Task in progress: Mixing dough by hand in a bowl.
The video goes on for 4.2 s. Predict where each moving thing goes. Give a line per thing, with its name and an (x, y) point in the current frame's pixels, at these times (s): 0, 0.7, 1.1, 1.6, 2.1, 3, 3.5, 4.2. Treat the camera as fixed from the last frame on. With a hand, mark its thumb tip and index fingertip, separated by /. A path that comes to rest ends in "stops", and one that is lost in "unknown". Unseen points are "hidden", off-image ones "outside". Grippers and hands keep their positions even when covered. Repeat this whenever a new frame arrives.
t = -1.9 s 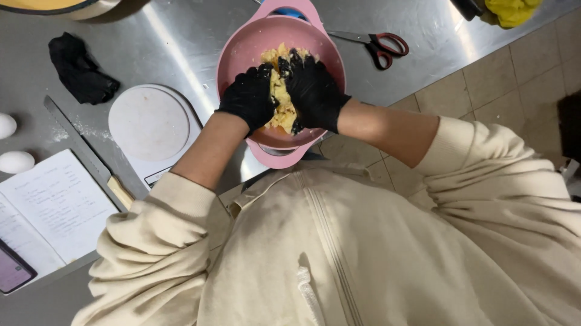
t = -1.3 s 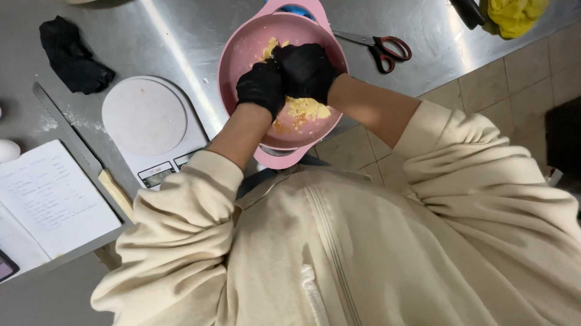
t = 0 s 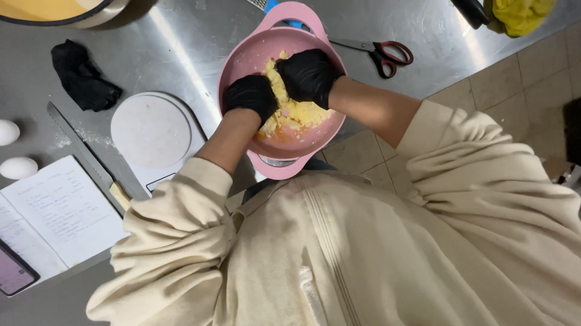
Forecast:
yellow dough: (285, 104) (276, 84) (282, 86) (284, 103) (280, 100) (275, 99) (275, 99) (264, 82)
pink two-handled bowl: (282, 92) (270, 78) (272, 80) (277, 86) (274, 82) (273, 83) (269, 79) (261, 79)
left hand: (269, 95)/(267, 89) (271, 117)/(269, 74) (278, 111)/(272, 87) (271, 103)/(267, 84) (261, 83)/(264, 75) (260, 102)/(254, 70) (260, 84)/(257, 75) (265, 104)/(250, 66)
right hand: (291, 83)/(280, 64) (318, 94)/(298, 86) (302, 91)/(286, 53) (297, 95)/(283, 71) (286, 73)/(275, 61) (294, 111)/(274, 73) (277, 95)/(260, 63) (295, 97)/(275, 70)

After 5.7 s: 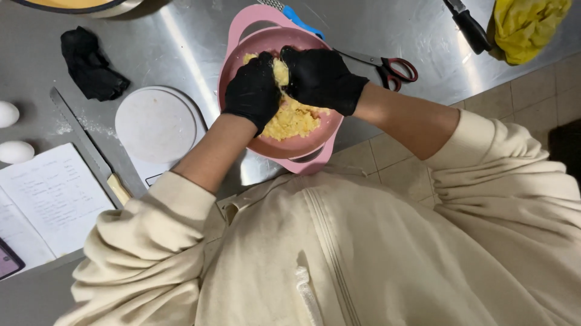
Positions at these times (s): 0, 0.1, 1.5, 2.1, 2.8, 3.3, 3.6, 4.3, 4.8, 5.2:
yellow dough: (286, 104) (287, 95) (286, 109) (280, 101) (272, 102) (275, 100) (277, 117) (275, 102) (276, 97) (278, 101)
pink two-handled bowl: (281, 91) (283, 89) (285, 99) (277, 94) (285, 95) (271, 94) (277, 106) (281, 98) (280, 91) (281, 100)
left hand: (274, 85)/(270, 60) (276, 101)/(269, 58) (272, 101)/(270, 88) (270, 139)/(268, 95) (262, 122)/(258, 100) (268, 104)/(267, 94) (268, 111)/(266, 103) (270, 128)/(269, 108) (267, 108)/(265, 105) (279, 128)/(261, 88)
right hand: (294, 87)/(288, 55) (295, 104)/(288, 64) (291, 85)/(289, 81) (314, 122)/(299, 105) (284, 116)/(276, 97) (279, 120)/(267, 81) (288, 108)/(278, 77) (287, 98)/(273, 77) (303, 103)/(281, 77) (286, 92)/(286, 92)

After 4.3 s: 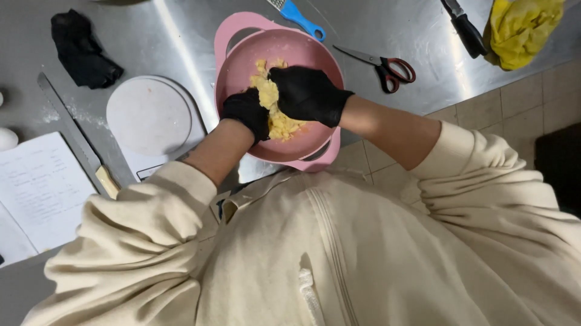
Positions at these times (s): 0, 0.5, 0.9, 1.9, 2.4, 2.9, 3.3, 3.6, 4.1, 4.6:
yellow dough: (272, 100) (274, 94) (276, 98) (286, 104) (277, 107) (283, 112) (272, 92) (269, 93) (271, 96) (274, 94)
pink two-handled bowl: (280, 95) (278, 88) (279, 98) (285, 98) (277, 110) (282, 107) (280, 99) (283, 109) (280, 103) (283, 95)
left hand: (266, 126)/(266, 105) (264, 105)/(261, 101) (277, 127)/(259, 84) (280, 117)/(275, 99) (267, 106)/(266, 105) (268, 113)/(268, 111) (265, 114)/(264, 111) (270, 134)/(265, 115) (265, 123)/(263, 111) (271, 136)/(271, 126)
right hand: (286, 96)/(272, 73) (302, 102)/(281, 74) (285, 89)/(285, 88) (283, 79)/(282, 74) (278, 93)/(283, 96) (279, 87)/(277, 82) (286, 132)/(282, 104) (280, 119)/(276, 98) (292, 128)/(282, 103) (280, 94)/(280, 80)

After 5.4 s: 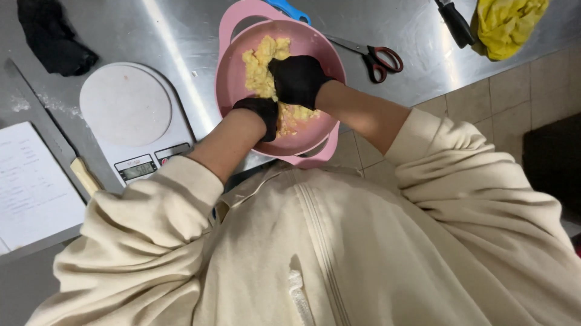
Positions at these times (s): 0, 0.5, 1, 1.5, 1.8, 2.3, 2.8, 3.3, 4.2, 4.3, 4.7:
pink two-handled bowl: (281, 88) (275, 90) (285, 102) (278, 88) (281, 90) (281, 89) (283, 84) stops
left hand: (269, 133)/(269, 126) (272, 109)/(272, 108) (285, 133)/(282, 123) (265, 113)/(266, 105) (268, 120)/(269, 112) (278, 121)/(278, 118) (284, 110)/(276, 100) (281, 74)/(290, 83) (275, 96)/(273, 86) (273, 97)/(272, 86) (279, 84)/(282, 78)
right hand: (278, 85)/(274, 71) (307, 111)/(282, 70) (290, 90)/(280, 75) (289, 93)/(284, 54) (285, 84)/(276, 76) (307, 106)/(304, 93) (299, 91)/(299, 74) (287, 107)/(282, 80) (302, 91)/(303, 92) (305, 91)/(308, 95) (299, 110)/(300, 75)

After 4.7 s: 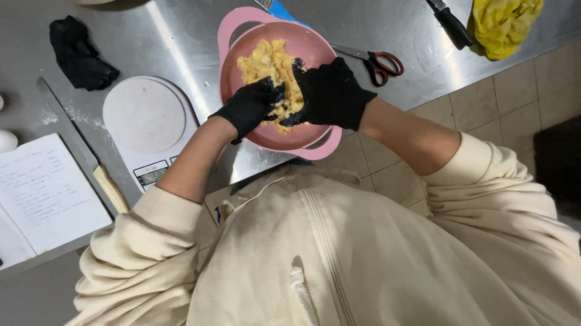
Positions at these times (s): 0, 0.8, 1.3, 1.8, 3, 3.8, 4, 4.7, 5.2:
left hand: (281, 90)/(284, 84) (280, 95)/(289, 98) (274, 93)/(281, 84) (274, 84)/(277, 87) (270, 89)/(279, 84) (276, 100)/(277, 101) (278, 98)/(282, 101) (274, 84)/(286, 86) (274, 89)/(283, 88)
right hand: (302, 114)/(302, 80) (303, 100)/(300, 94) (306, 105)/(304, 92) (293, 95)/(295, 90) (304, 105)/(299, 96) (298, 100)/(300, 95) (296, 98)/(296, 90) (272, 122)/(280, 88) (299, 89)/(297, 78)

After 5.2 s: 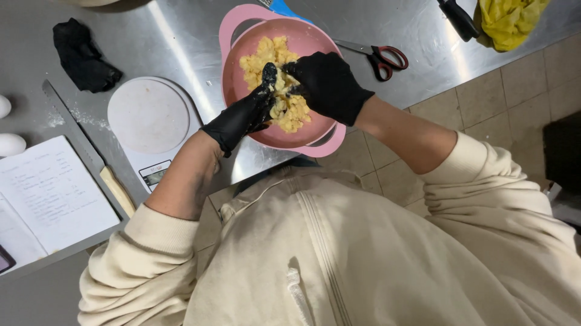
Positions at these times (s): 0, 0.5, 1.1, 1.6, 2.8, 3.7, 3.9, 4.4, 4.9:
yellow dough: (277, 81) (282, 83) (274, 80) (273, 83) (280, 90) (281, 103) (279, 102) (278, 108) (273, 104)
left hand: (271, 89)/(280, 88) (269, 87)/(271, 68) (267, 101)/(269, 94) (280, 104)/(282, 89) (241, 53)/(249, 47) (289, 117)/(291, 99) (292, 112)/(276, 55) (269, 94)/(268, 86) (278, 114)/(275, 93)
right hand: (296, 88)/(294, 76) (308, 94)/(301, 81) (300, 91)/(293, 83) (290, 89)/(284, 80) (265, 85)/(258, 51) (280, 93)/(279, 74) (292, 95)/(285, 74) (277, 79)/(284, 86) (283, 118)/(265, 66)

